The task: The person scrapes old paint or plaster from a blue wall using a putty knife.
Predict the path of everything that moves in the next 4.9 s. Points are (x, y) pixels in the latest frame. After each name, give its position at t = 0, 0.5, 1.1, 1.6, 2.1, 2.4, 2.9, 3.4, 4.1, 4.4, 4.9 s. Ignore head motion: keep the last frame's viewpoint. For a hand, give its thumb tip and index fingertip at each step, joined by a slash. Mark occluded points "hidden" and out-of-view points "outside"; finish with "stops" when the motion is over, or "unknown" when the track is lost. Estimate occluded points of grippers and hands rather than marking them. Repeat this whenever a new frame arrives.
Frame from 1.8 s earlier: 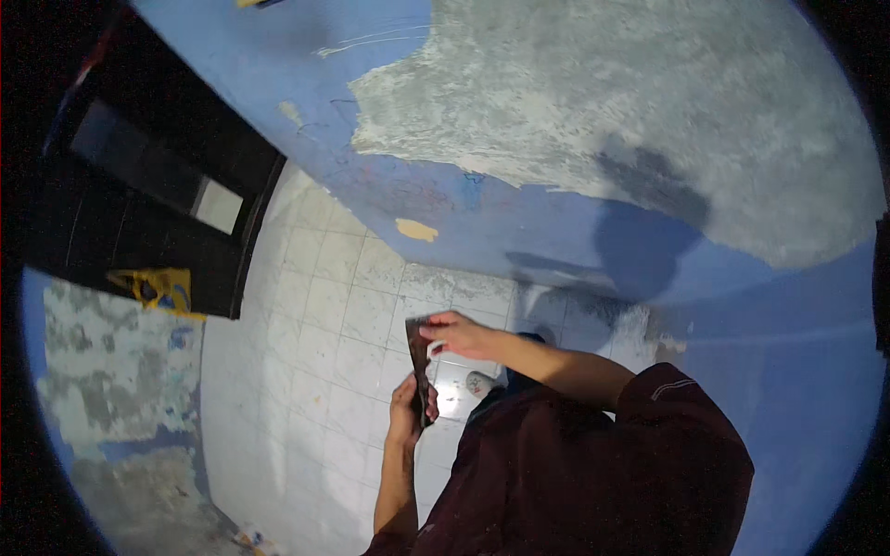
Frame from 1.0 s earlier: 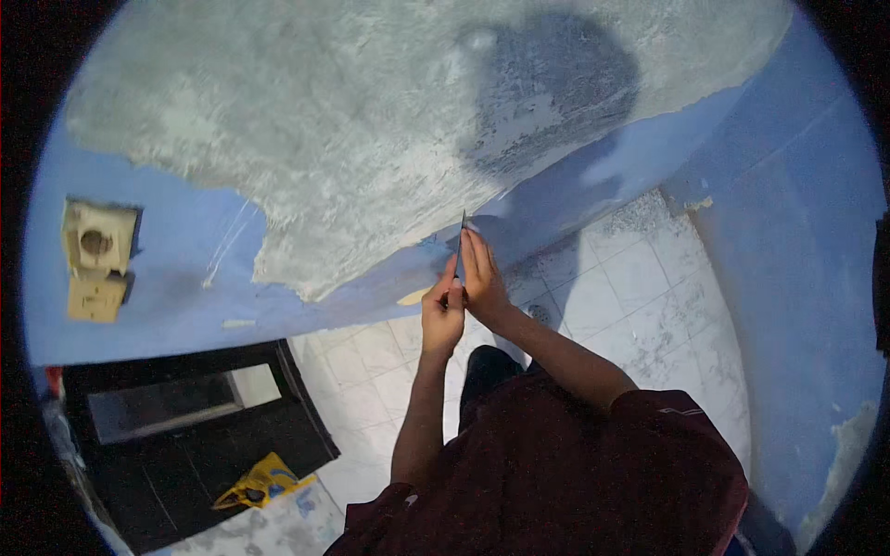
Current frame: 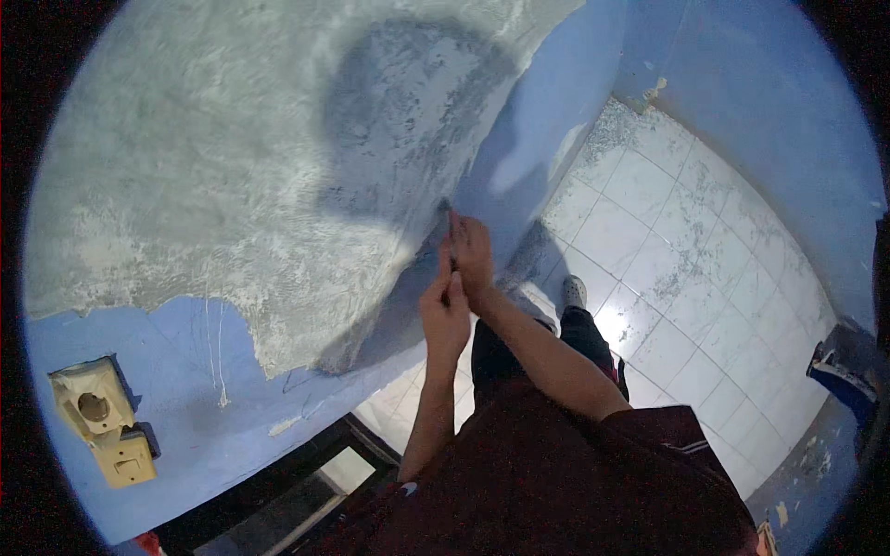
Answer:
left hand: (458, 269)/(447, 242) (455, 270)/(446, 247) (454, 264)/(449, 235) (453, 260)/(450, 231) (459, 272)/(448, 244) (454, 269)/(444, 243) (448, 276)/(456, 273) (440, 258)/(455, 283) (447, 246)/(464, 273) (446, 254)/(463, 281) (438, 247)/(452, 273)
right hand: (452, 234)/(460, 201) (446, 237)/(452, 203) (442, 236)/(451, 201) (440, 236)/(452, 200) (444, 229)/(451, 204) (443, 231)/(450, 213) (450, 230)/(454, 220) (446, 228)/(452, 220) (453, 223)/(456, 214) (442, 232)/(447, 223) (442, 222)/(447, 217)

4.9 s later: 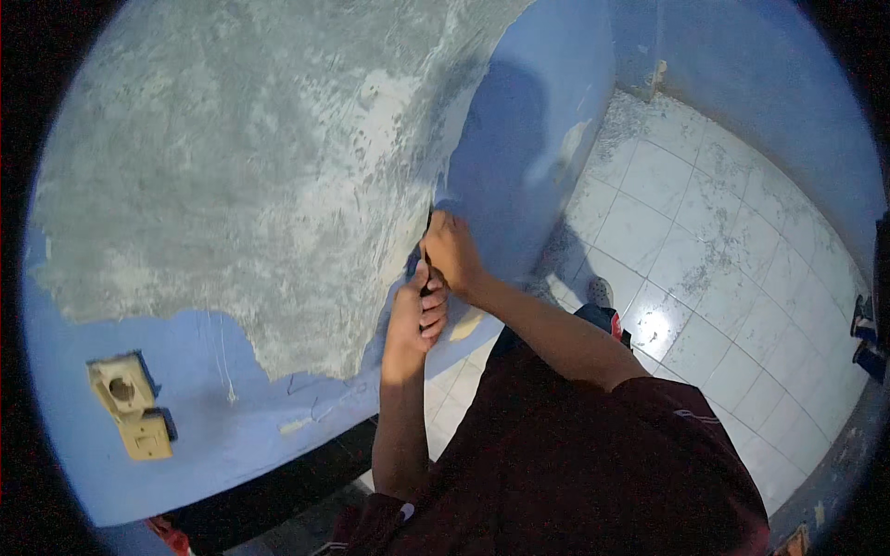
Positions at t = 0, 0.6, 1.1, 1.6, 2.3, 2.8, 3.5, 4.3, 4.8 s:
metal putty knife with black handle: (426, 257) (423, 288) (429, 265) (433, 250) (428, 260) (442, 244) (433, 262) (436, 247) (425, 252)
left hand: (420, 260)/(433, 283) (429, 303)/(439, 317) (434, 287)/(427, 266) (439, 282)/(424, 255) (441, 290)/(425, 263) (450, 283)/(430, 252) (446, 289)/(428, 256) (438, 270)/(427, 241) (429, 269)/(430, 249)
right hand: (433, 236)/(437, 231) (429, 269)/(432, 258) (434, 278)/(434, 236) (438, 269)/(438, 224) (433, 279)/(436, 230) (440, 261)/(441, 218) (444, 262)/(440, 220) (440, 253)/(441, 213) (429, 248)/(431, 226)

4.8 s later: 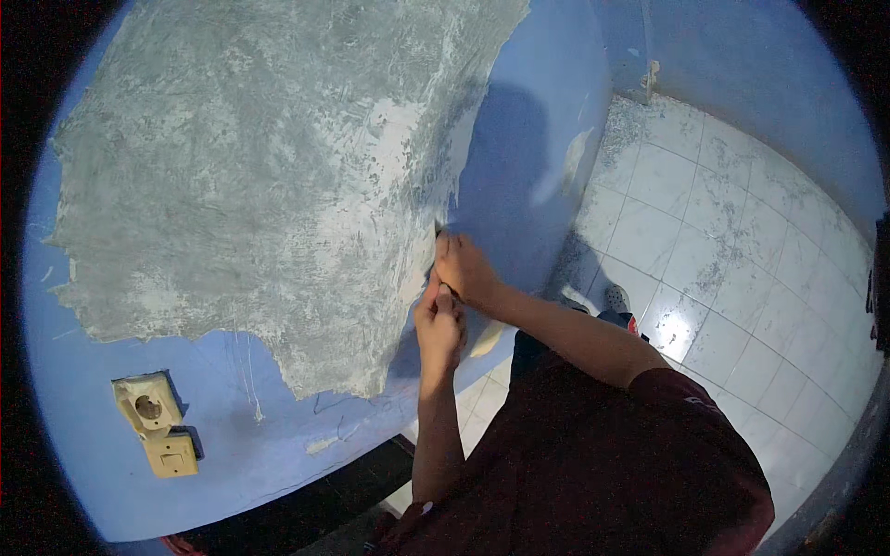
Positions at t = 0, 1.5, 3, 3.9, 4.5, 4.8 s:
metal putty knife with black handle: (442, 270) (451, 243) (449, 269) (453, 262) (444, 264) (448, 256)
left hand: (447, 285)/(447, 267) (452, 266)/(448, 243) (454, 289)/(441, 268) (463, 279)/(456, 257) (449, 281)/(451, 262) (453, 266)/(447, 248)
right hand: (445, 266)/(446, 245) (451, 242)/(452, 219) (445, 255)/(450, 244) (449, 249)/(456, 241) (446, 256)/(448, 230) (449, 256)/(456, 241)

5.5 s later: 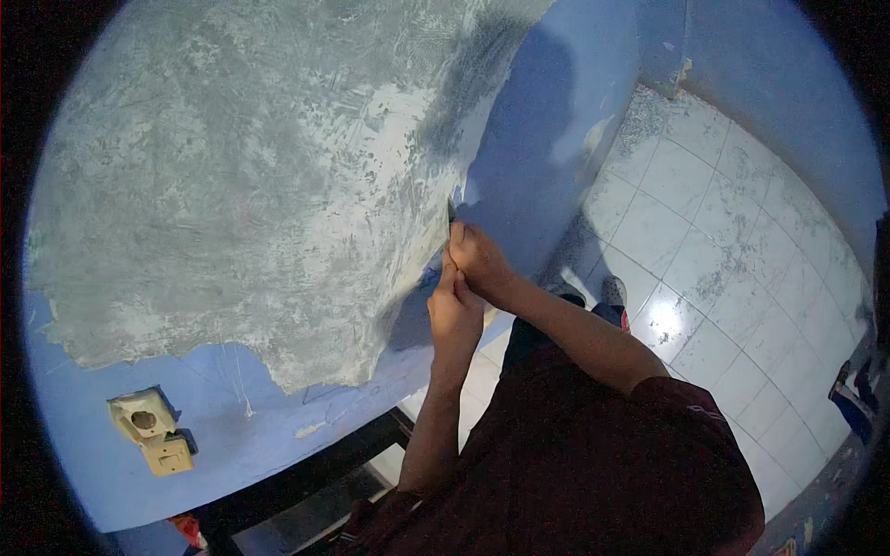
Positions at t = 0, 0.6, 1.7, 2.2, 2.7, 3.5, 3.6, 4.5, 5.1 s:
left hand: (457, 275)/(451, 253) (459, 274)/(451, 253) (458, 262)/(455, 237) (456, 276)/(449, 250) (457, 275)/(452, 248) (461, 268)/(456, 234) (460, 269)/(454, 233) (454, 270)/(441, 230) (458, 265)/(442, 223)
right hand: (447, 252)/(455, 235) (447, 252)/(454, 235) (448, 239)/(457, 228) (441, 247)/(451, 235) (441, 245)/(451, 233) (445, 233)/(455, 224) (444, 232)/(453, 223) (437, 230)/(448, 220) (442, 224)/(451, 215)

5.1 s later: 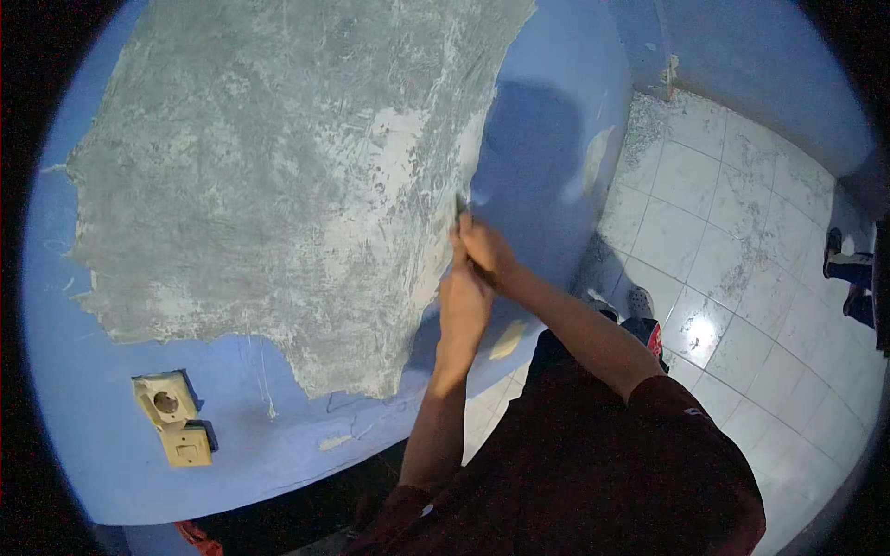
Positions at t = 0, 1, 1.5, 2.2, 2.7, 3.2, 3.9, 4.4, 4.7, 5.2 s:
metal putty knife with black handle: (464, 243) (463, 253) (473, 241) (467, 235) (459, 245) (462, 242) (469, 240) (462, 253) (500, 255) (540, 324)
left hand: (470, 269)/(451, 231) (475, 276)/(455, 241) (484, 271)/(459, 228) (471, 264)/(456, 223) (475, 266)/(458, 226) (483, 267)/(460, 229) (497, 270)/(464, 229) (496, 273)/(466, 238) (518, 281)/(489, 246) (546, 336)/(530, 327)
right hand: (456, 238)/(463, 230) (458, 246)/(468, 239) (463, 236)/(471, 229) (459, 232)/(467, 223) (458, 234)/(466, 229) (459, 237)/(468, 229) (459, 235)/(469, 227) (459, 246)/(466, 236) (491, 252)/(498, 244) (554, 319)/(550, 311)

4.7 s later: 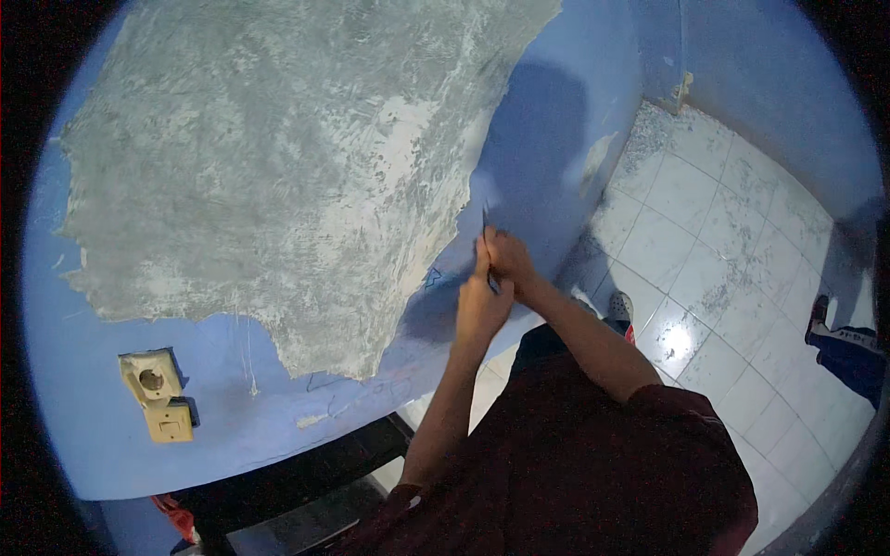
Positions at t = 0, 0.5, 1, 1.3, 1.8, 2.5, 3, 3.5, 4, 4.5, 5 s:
metal putty knife with black handle: (488, 252) (520, 321) (562, 369) (595, 367) (624, 247) (503, 176) (492, 179) (491, 186) (495, 175) (489, 183) (490, 185)
left hand: (504, 281)/(478, 242) (525, 334)/(510, 323) (573, 381)/(567, 381) (592, 371)/(598, 378) (618, 260)/(633, 251) (484, 189)/(502, 180) (478, 202)/(495, 185) (475, 202)/(496, 184) (474, 200)/(493, 180) (471, 206)/(494, 183) (469, 209)/(493, 184)
right hand: (478, 247)/(487, 240) (534, 318)/(530, 310) (632, 362)/(624, 353) (645, 380)/(646, 366) (651, 291)/(644, 279) (535, 177)/(533, 171) (527, 167)/(529, 159) stops

